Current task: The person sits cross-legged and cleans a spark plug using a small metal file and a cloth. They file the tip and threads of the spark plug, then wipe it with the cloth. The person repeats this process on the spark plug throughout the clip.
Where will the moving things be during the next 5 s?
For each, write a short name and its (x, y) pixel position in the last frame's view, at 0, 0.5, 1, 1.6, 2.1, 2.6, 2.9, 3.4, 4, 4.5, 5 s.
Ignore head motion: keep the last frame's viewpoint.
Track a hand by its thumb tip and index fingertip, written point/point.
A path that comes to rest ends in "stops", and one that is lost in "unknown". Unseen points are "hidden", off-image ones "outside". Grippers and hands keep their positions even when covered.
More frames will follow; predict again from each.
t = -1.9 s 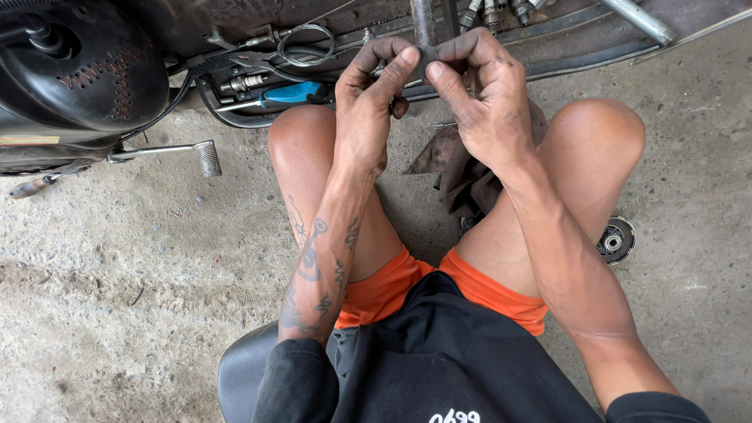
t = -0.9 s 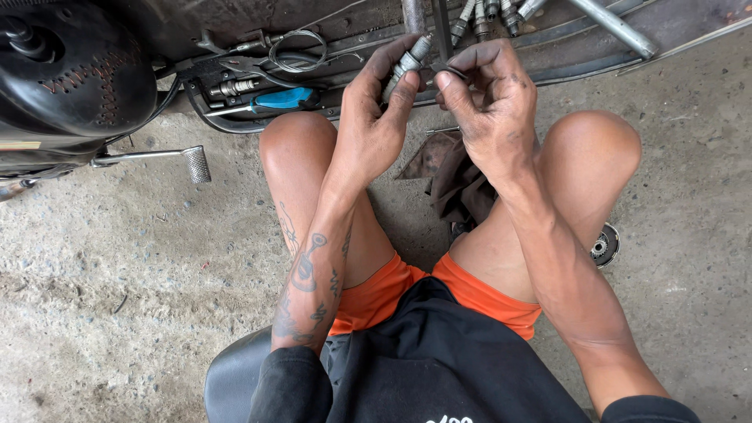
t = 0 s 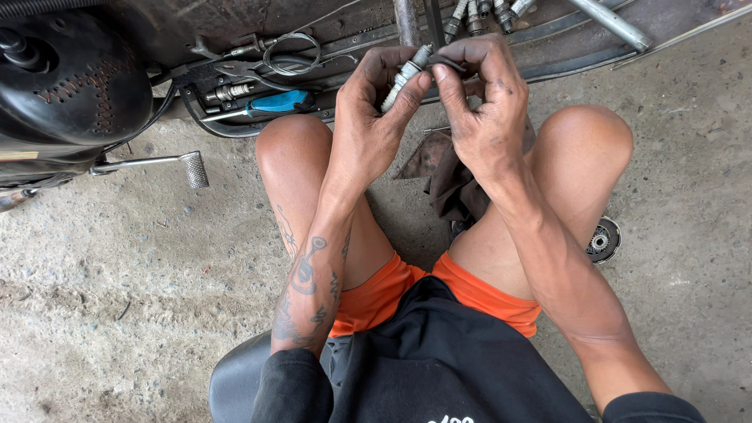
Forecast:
left hand: (426, 80)/(419, 59) (420, 74)/(419, 63) (420, 76)/(416, 54) (419, 76)/(415, 56) (420, 76)/(416, 58) (423, 84)/(423, 59) (418, 76)/(418, 53) (412, 70)/(414, 49) (417, 73)/(414, 52) (422, 81)/(412, 57) (423, 87)/(415, 63)

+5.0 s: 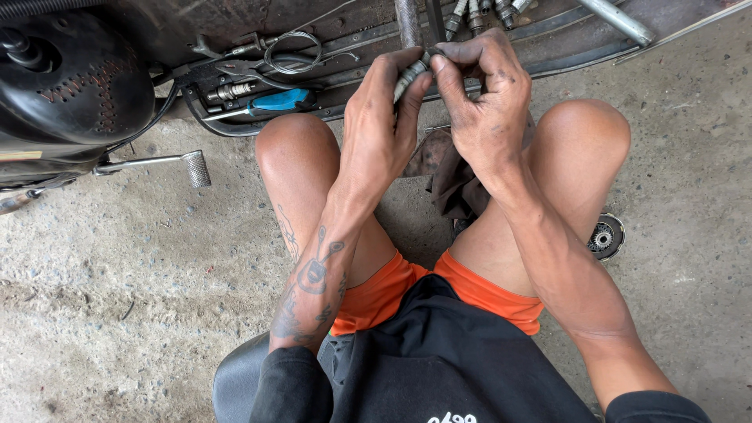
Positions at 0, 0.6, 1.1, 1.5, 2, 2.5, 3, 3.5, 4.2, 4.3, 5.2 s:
small dark piece of abrasive cloth: (435, 53) (434, 54) (439, 52) (468, 38) (450, 48) (445, 50) (443, 51) (444, 47) (439, 49) (436, 51) (426, 57)
left hand: (425, 81)/(417, 58) (423, 87)/(423, 56) (409, 93)/(419, 90) (426, 75)/(410, 48) (426, 73)/(409, 49) (426, 77)/(415, 54) (427, 78)/(416, 58) (417, 72)/(405, 53) (427, 78)/(409, 57) (425, 78)/(408, 56) (422, 81)/(405, 66)
right hand: (441, 55)/(442, 59) (442, 56)/(443, 59) (445, 56)/(446, 59) (471, 43)/(479, 48) (452, 53)/(457, 57) (448, 53)/(450, 58) (445, 57)/(447, 61) (443, 56)/(446, 55) (441, 52)/(444, 62) (440, 54)/(441, 63) (431, 62)/(435, 68)

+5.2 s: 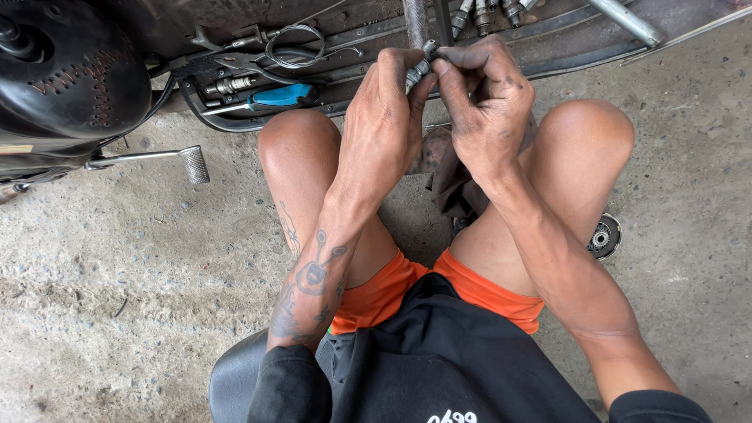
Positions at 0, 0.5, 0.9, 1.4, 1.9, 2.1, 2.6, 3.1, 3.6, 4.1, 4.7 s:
small dark piece of abrasive cloth: (437, 55) (429, 59) (454, 44) (454, 46) (447, 51) (445, 54) (445, 54) (443, 54) (445, 56) (452, 50) (450, 50)
left hand: (433, 79)/(416, 64) (410, 94)/(416, 85) (432, 78)/(420, 57) (432, 76)/(417, 55) (433, 78)/(420, 56) (433, 79)/(419, 60) (438, 85)/(429, 65) (434, 88)/(430, 72) (435, 79)/(420, 59) stops
right hand: (442, 61)/(446, 67) (436, 62)/(435, 67) (455, 52)/(460, 53) (457, 54)/(456, 58) (449, 56)/(454, 60) (450, 57)/(453, 60) (452, 56)/(453, 59) (450, 59)/(450, 64) (453, 59)/(453, 63) stops

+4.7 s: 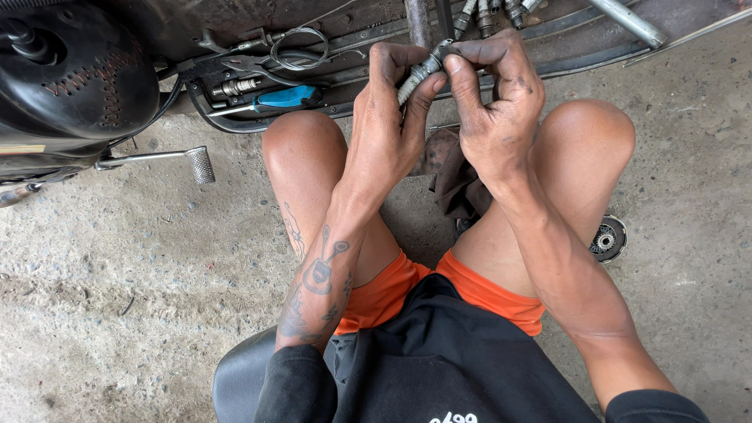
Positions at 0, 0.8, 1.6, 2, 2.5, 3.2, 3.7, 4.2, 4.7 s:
small dark piece of abrasive cloth: (451, 51) (449, 51) (445, 54) (448, 54) (445, 56) (445, 57) (444, 64) (466, 44) (459, 47)
left hand: (438, 79)/(421, 59) (437, 79)/(420, 59) (439, 84)/(427, 67) (438, 80)/(423, 61) (438, 84)/(427, 71) (439, 84)/(428, 74) (425, 95)/(435, 82) (439, 80)/(422, 63) (441, 78)/(420, 63)
right hand: (455, 56)/(457, 60) (456, 55)/(457, 57) (453, 57)/(455, 61) (455, 58)/(457, 62) (453, 57)/(456, 63) (455, 59)/(458, 65) (446, 65)/(453, 70) (472, 50)/(477, 56) (466, 52)/(470, 59)

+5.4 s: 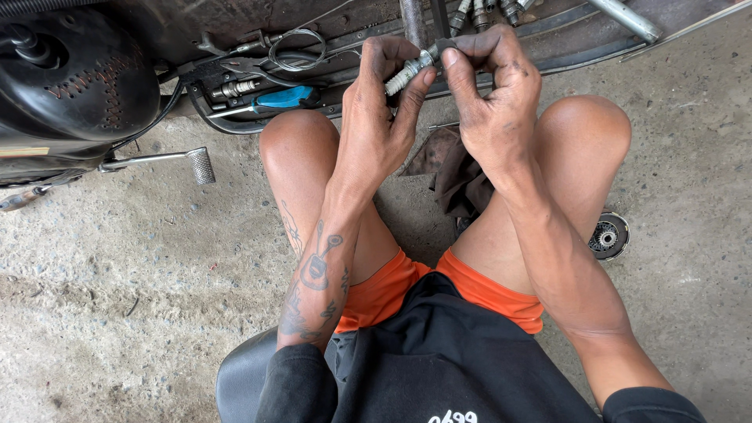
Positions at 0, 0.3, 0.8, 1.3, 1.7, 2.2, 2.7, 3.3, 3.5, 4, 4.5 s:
spark plug with white ceramic insulator: (412, 68) (419, 71) (427, 60) (430, 75) (431, 75) (420, 69) stops
left hand: (428, 74)/(412, 59) (431, 80)/(417, 68) (417, 85)/(427, 83) (428, 86)/(437, 74) (440, 83)/(433, 65) (431, 81)/(421, 57) (430, 80)/(420, 57) (431, 80)/(420, 60) (432, 81)/(423, 60) (436, 82)/(419, 57) (431, 82)/(417, 58)

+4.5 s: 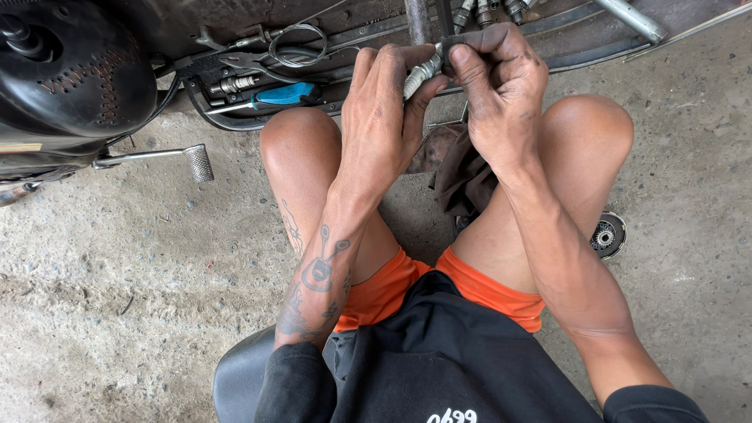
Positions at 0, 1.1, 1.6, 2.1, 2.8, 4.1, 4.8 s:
spark plug with white ceramic insulator: (425, 71) (437, 52) (417, 60) (420, 61) (415, 65) (420, 72) (421, 57)
left hand: (439, 80)/(424, 55) (424, 81)/(450, 62) (430, 70)/(423, 39) (432, 69)/(425, 42) (430, 67)/(423, 46) (433, 75)/(432, 56) (437, 70)/(430, 31)

